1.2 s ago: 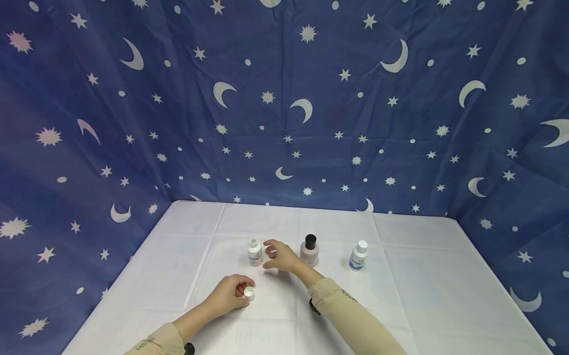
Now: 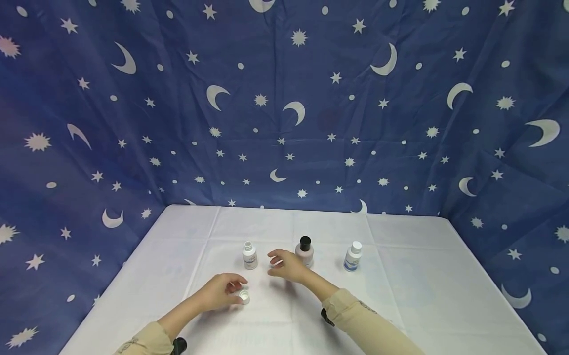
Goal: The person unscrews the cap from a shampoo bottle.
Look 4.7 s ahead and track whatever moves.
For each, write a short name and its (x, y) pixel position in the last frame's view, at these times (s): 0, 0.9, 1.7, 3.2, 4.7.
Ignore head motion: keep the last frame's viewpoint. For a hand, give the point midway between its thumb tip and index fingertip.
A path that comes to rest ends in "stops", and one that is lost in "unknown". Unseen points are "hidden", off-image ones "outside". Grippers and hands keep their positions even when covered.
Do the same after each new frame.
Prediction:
left hand: (244, 294) (248, 284) (262, 274) (304, 236) (306, 241)
right hand: (267, 265) (286, 279) (316, 275) (319, 259) (304, 255)

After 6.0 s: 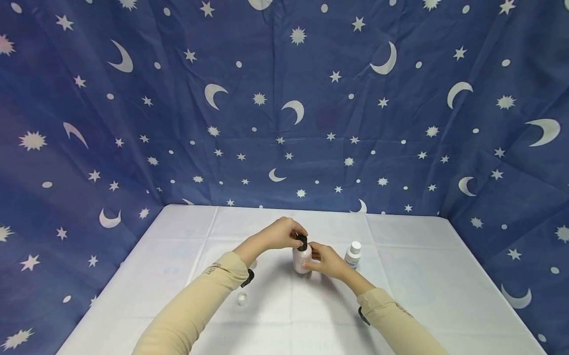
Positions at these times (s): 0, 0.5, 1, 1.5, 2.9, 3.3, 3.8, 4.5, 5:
pale pink shampoo bottle: (302, 258) (302, 263) (304, 263) (306, 268) (306, 270) (305, 272) (304, 272) (303, 275) (302, 277)
black shampoo bottle cap: (301, 242) (298, 248) (293, 249) (293, 256) (292, 258) (290, 262) (289, 262) (289, 266) (288, 268)
left hand: (303, 240) (300, 246) (292, 247) (294, 255) (297, 261) (295, 263) (289, 259) (285, 264) (285, 266)
right hand: (301, 256) (299, 261) (302, 260) (304, 268) (302, 270) (301, 273) (301, 273) (301, 275) (300, 279)

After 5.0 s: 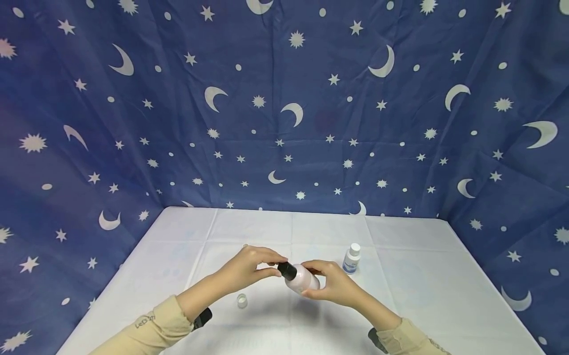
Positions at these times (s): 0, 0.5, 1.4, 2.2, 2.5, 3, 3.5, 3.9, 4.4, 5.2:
black shampoo bottle cap: (287, 270) (288, 266) (289, 262) (290, 259) stops
left hand: (284, 268) (284, 265) (283, 253) (289, 257) (290, 258) (287, 257) (287, 243) (286, 253) stops
right hand: (299, 281) (298, 278) (299, 274) (300, 271) (301, 271) (298, 270) (297, 270) (299, 268) (299, 271) (297, 273)

